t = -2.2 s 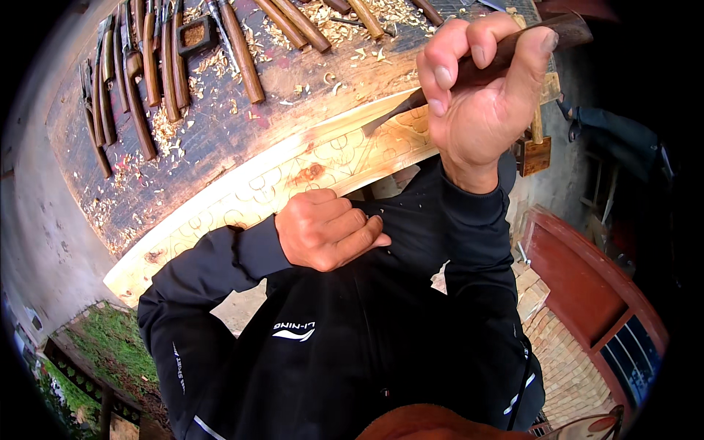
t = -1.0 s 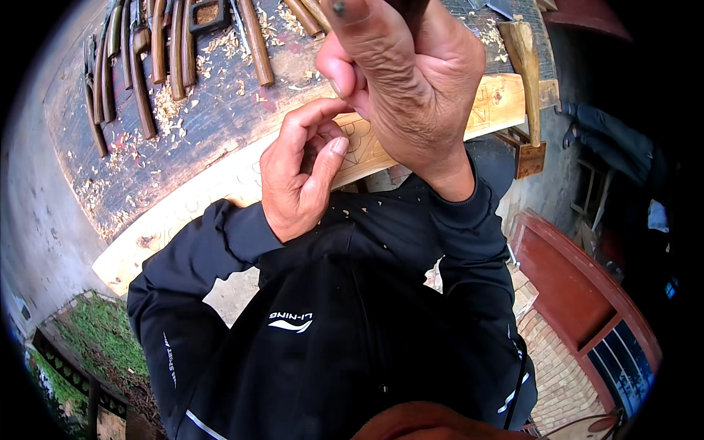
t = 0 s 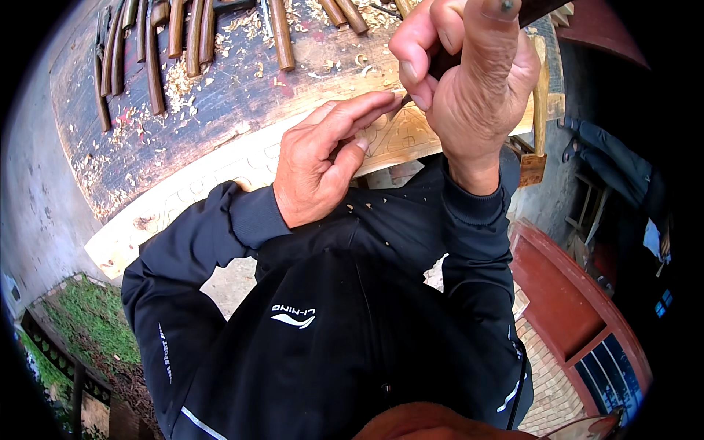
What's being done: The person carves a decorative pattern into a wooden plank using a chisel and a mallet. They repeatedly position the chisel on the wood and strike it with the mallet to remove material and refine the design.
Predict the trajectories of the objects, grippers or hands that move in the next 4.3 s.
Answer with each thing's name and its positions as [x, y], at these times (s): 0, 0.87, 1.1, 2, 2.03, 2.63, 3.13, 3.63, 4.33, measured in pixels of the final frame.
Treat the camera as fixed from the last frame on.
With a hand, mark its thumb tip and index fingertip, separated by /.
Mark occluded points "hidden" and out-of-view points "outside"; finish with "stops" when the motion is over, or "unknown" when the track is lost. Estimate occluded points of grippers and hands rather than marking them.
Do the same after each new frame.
flat chisel with dark wooden handle: [445, 59] [419, 32] [389, 20] [457, 42] [454, 44] [445, 43] [511, 121] [496, 115] [498, 117]
left hand: [357, 140]/[385, 94] [347, 140]/[366, 100] [341, 134]/[357, 92] [438, 56]/[438, 54] [437, 61]/[439, 61] [433, 50]/[448, 61] [507, 152]/[536, 98] [484, 121]/[511, 78] [489, 120]/[517, 79]
right hand: outside/[453, 47] outside/[364, 6] outside outside outside outside [596, 121]/[565, 117] [570, 99]/[540, 118] [581, 106]/[546, 122]

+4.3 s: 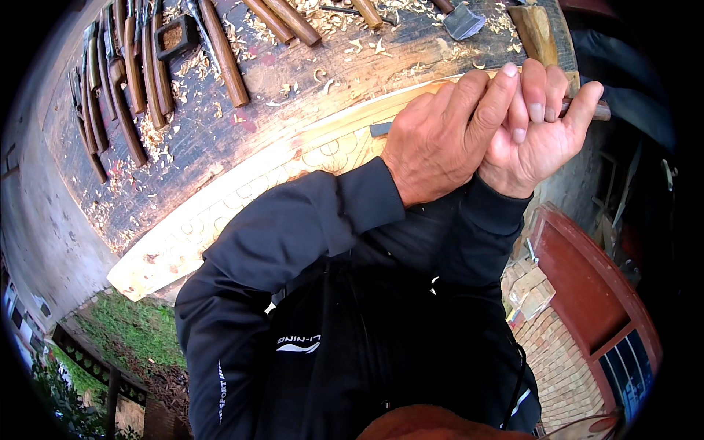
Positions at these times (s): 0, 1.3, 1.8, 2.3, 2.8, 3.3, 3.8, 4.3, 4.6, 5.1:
flat chisel with dark wooden handle: [493, 117] [487, 107] [481, 105] [491, 119] [488, 114] [481, 107] [509, 156] outside [187, 22] [521, 53]
left hand: [484, 119]/[509, 67] [480, 108]/[499, 57] [482, 106]/[492, 52] [489, 127]/[515, 82] [484, 113]/[503, 64] [475, 108]/[492, 55] [474, 256]/[503, 253] [387, 178]/[384, 139] [383, 192]/[390, 169] [338, 74]/[352, 58]
right hand: [597, 93]/[553, 118] [577, 64]/[546, 102] [577, 63]/[543, 104] [588, 88]/[555, 124] [582, 74]/[548, 114] [564, 58]/[534, 100] [636, 170]/[586, 189] unknown

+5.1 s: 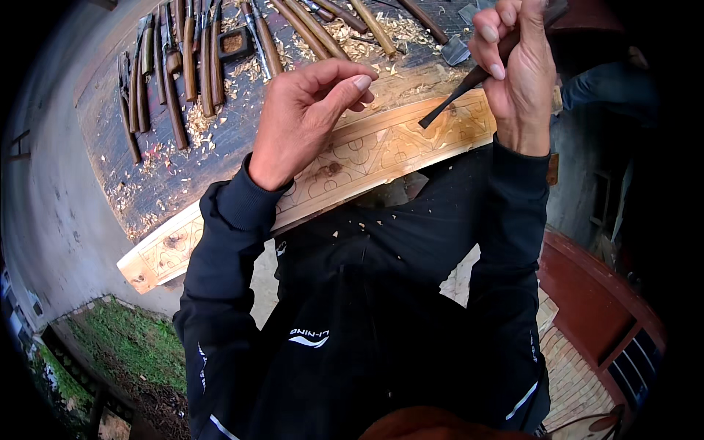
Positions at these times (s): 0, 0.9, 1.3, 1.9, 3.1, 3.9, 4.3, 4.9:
flat chisel with dark wooden handle: [492, 63] [401, 59] [396, 63] [396, 67] [406, 72] [415, 72] [413, 71] [420, 77]
left hand: [368, 83]/[376, 74] [405, 76]/[416, 83] [399, 77]/[413, 78] [400, 78]/[414, 84] [412, 85]/[423, 92] [413, 88]/[426, 91] [411, 90]/[421, 96] [420, 95]/[419, 107]
right hand: [546, 2]/[510, 24] outside/[401, 2] outside/[397, 2] outside/[395, 7] outside/[418, 18] outside/[434, 13] outside/[428, 16] outside/[442, 27]

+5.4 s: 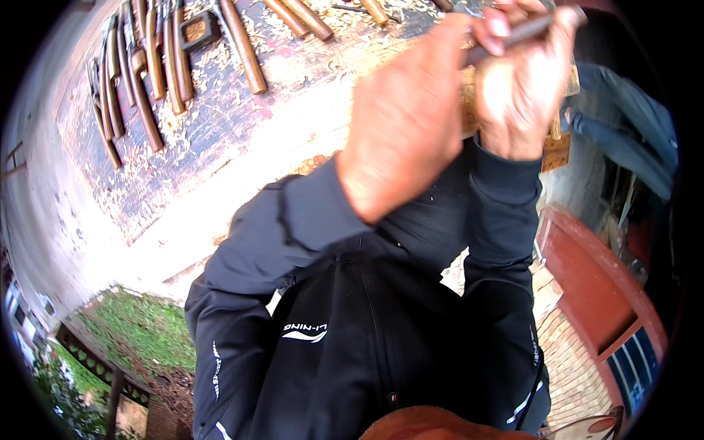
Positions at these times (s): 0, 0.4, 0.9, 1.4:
flat chisel with dark wooden handle: [475, 54] [498, 97] [484, 81] [482, 79]
left hand: [470, 83]/[476, 37] [486, 102]/[505, 51] [474, 90]/[479, 48] [478, 87]/[474, 53]
right hand: [583, 27]/[538, 3] [582, 37]/[564, 68] [560, 14]/[554, 56] [555, 9]/[548, 57]

